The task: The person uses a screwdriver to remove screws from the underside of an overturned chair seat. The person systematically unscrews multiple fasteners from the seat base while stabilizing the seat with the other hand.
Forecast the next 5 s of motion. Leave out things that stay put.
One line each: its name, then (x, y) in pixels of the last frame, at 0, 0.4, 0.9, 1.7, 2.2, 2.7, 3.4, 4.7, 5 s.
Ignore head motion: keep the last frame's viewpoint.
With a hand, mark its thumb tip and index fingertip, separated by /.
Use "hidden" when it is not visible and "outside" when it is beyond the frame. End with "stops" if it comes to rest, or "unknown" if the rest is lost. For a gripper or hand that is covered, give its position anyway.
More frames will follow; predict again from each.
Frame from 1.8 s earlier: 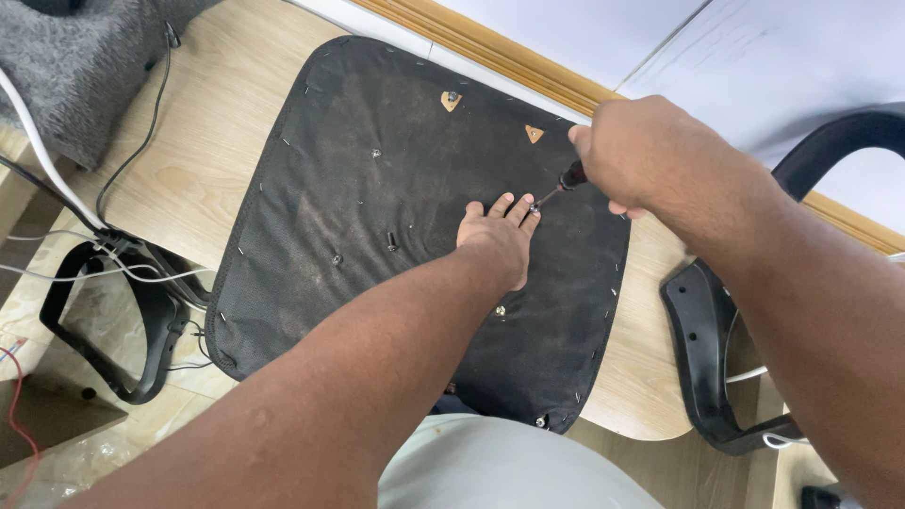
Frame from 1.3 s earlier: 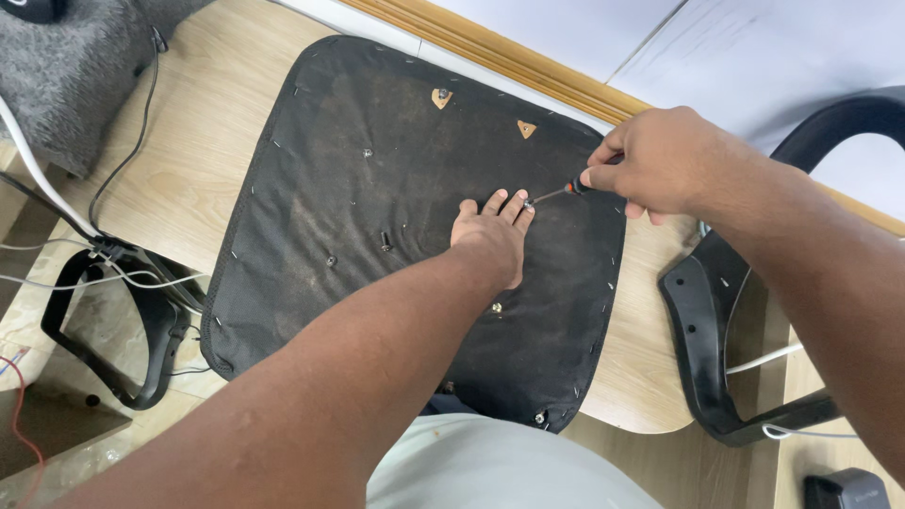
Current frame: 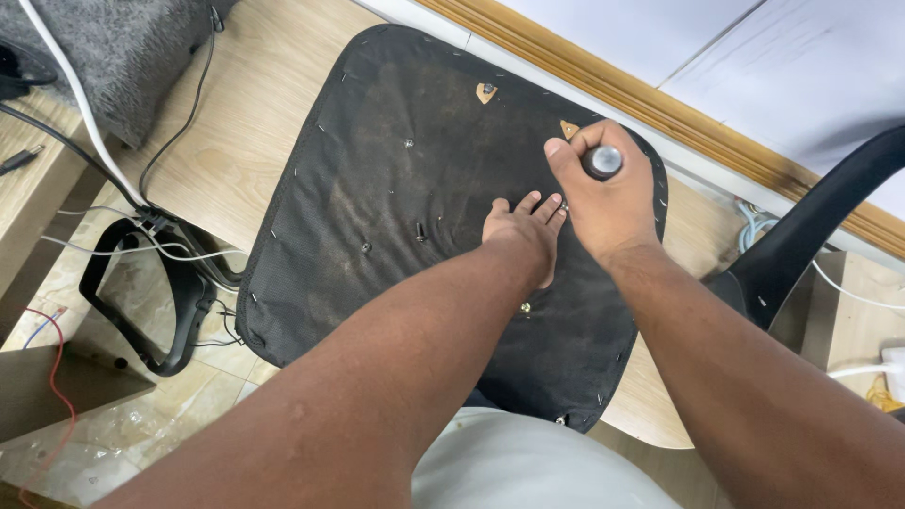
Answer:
red and black screwdriver: (595, 168) (636, 175) (608, 164) (643, 178) (638, 161) (633, 165) (692, 202) stops
left hand: (532, 265)/(561, 209) (535, 265)/(562, 213) (535, 270)/(561, 209) (518, 289)/(559, 216) (570, 216)/(571, 201) (569, 203)/(573, 206) (559, 212)/(565, 211) (566, 214)/(564, 219) (552, 233)/(565, 199)
right hand: (553, 144)/(572, 164) (618, 137)/(640, 145) (581, 179)/(584, 149) (596, 192)/(604, 197) (661, 127)/(664, 120) (631, 133)/(652, 125) (707, 183)/(726, 185) (705, 179)/(740, 180) (702, 180)/(740, 180)

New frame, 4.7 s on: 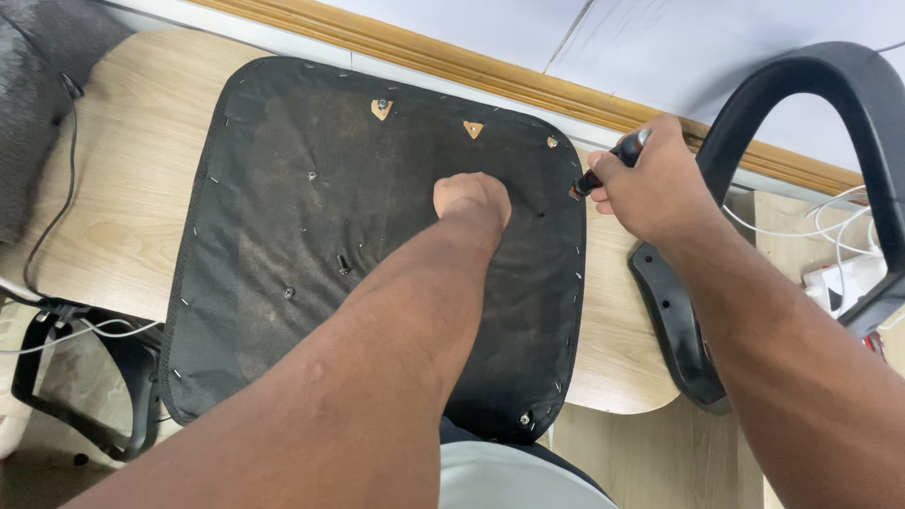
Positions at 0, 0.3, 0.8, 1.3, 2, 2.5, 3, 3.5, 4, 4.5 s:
red and black screwdriver: (591, 180) (588, 180) (588, 177) (589, 180) (578, 179) (582, 178) (579, 179) (546, 181) (531, 181) (529, 182)
left hand: (488, 208)/(489, 212) (477, 231)/(485, 193) (489, 196)/(465, 196) (481, 209)/(467, 190) (464, 206)/(464, 191) (483, 210)/(475, 197) (476, 246)/(471, 197) (445, 262)/(473, 200) (448, 262)/(475, 200) (457, 267)/(471, 203)
right hand: (598, 153)/(632, 146) (595, 154)/(631, 146) (600, 154)/(632, 146) (600, 158)/(632, 148) (583, 154)/(614, 145) (592, 152)/(624, 147) (582, 166)/(605, 150) (561, 163)/(574, 148) (542, 164)/(557, 148) (539, 162)/(553, 150)

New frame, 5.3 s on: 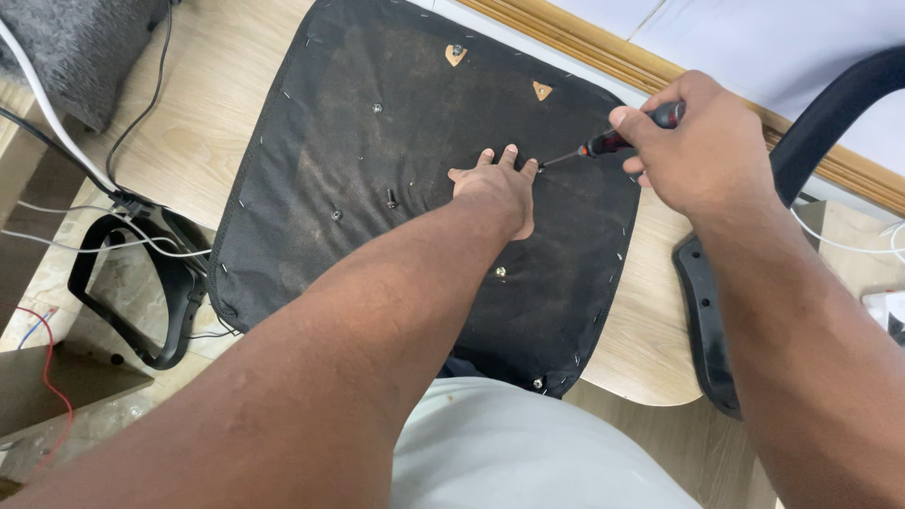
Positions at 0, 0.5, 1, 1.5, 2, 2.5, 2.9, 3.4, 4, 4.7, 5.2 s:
red and black screwdriver: (605, 143) (588, 129) (573, 130) (580, 125) (584, 120) (596, 118) (588, 131) (577, 132) (577, 130) (577, 128) (571, 135)
left hand: (499, 222)/(533, 161) (495, 217)/(532, 165) (501, 215)/(534, 166) (502, 219)/(530, 164) (502, 216)/(531, 166) (502, 218)/(530, 165) (502, 220)/(530, 166) (590, 83)/(583, 94) (756, 70)/(705, 109) (637, 72)/(643, 81) (625, 68)/(629, 81)
right hand: (618, 113)/(648, 118) (600, 119)/(624, 88) (584, 112)/(610, 95) (583, 107)/(604, 86) (605, 99)/(594, 68) (622, 104)/(618, 91) (603, 106)/(627, 77) (589, 120)/(604, 101) (600, 122)/(599, 113) (398, 448)/(361, 430) (553, 132)/(549, 115)

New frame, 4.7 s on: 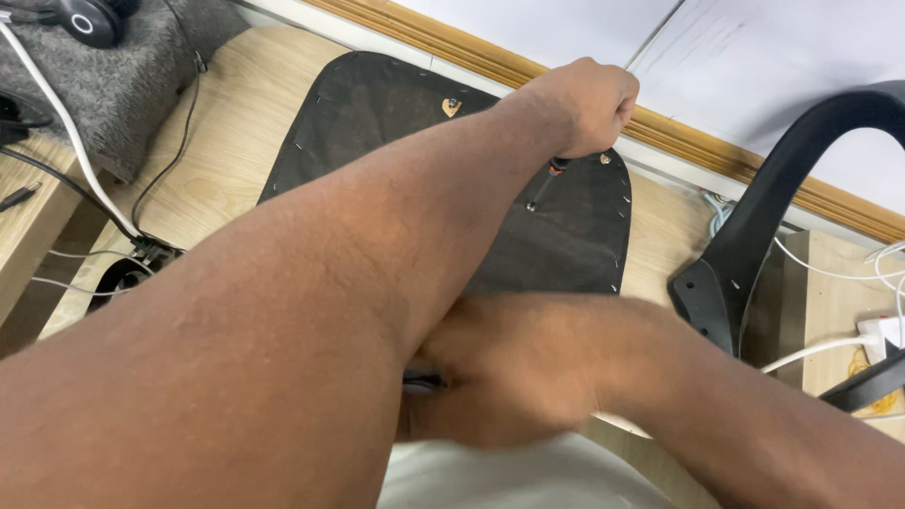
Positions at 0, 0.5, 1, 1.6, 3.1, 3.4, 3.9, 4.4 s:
red and black screwdriver: (560, 163) (555, 169) (572, 144) (579, 166) (585, 180) (587, 189) (580, 182) (571, 170)
left hand: (608, 113)/(614, 121) (598, 111)/(603, 121) (639, 71)/(599, 76) (504, 260)/(517, 212) (481, 245)/(504, 220) (472, 244)/(499, 223) (469, 244)/(497, 219) (473, 245)/(495, 202)
right hand: (399, 435)/(366, 430) (536, 164)/(534, 151) (605, 121)/(600, 67) (593, 149)/(610, 147) (606, 173)/(625, 153) (600, 179)/(617, 158) (591, 175)/(607, 164) (579, 153)/(596, 145)

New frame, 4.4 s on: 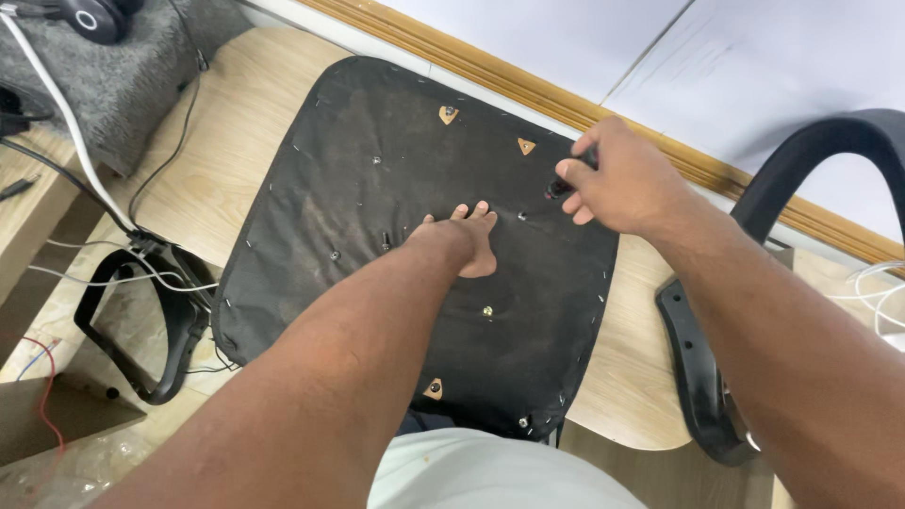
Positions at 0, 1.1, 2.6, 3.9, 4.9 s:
left hand: (467, 259)/(490, 214) (461, 250)/(485, 219) (458, 252)/(486, 219) (471, 257)/(486, 221) (458, 259)/(483, 231)
right hand: (568, 167)/(586, 158) (578, 155)/(607, 163) (582, 187)/(587, 176) (595, 101)/(594, 148) (572, 121)/(580, 112)

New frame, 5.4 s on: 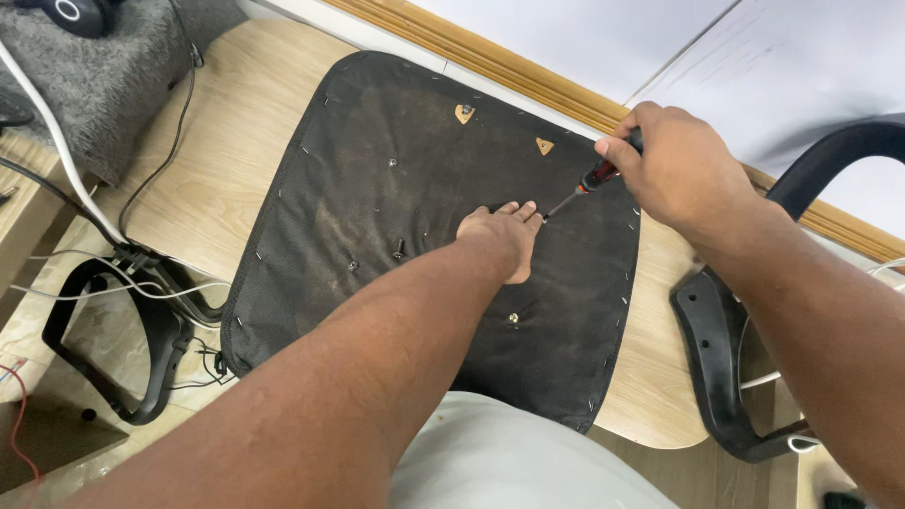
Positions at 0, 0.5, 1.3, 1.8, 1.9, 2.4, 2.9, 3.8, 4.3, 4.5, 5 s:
red and black screwdriver: (597, 175) (605, 178) (605, 176) (593, 173) (600, 173) (604, 178) (603, 167) (613, 151) (627, 144) (636, 152) (638, 144)
left hand: (508, 254)/(539, 212) (511, 263)/(539, 216) (517, 256)/(531, 229) (512, 256)/(532, 222) (511, 256)/(529, 228) (497, 252)/(534, 222) (490, 252)/(530, 223) (617, 177)/(606, 171) (653, 134)/(619, 147) (655, 151)/(625, 144) (657, 155)/(625, 133)
right hand: (614, 147)/(637, 140) (625, 143)/(640, 153) (625, 168)/(637, 143) (615, 158)/(627, 135) (617, 157)/(644, 147) (622, 154)/(629, 146) (588, 177)/(596, 158) (622, 140)/(630, 116) (618, 153)/(637, 131) (618, 186)/(638, 130) (627, 154)/(621, 151)

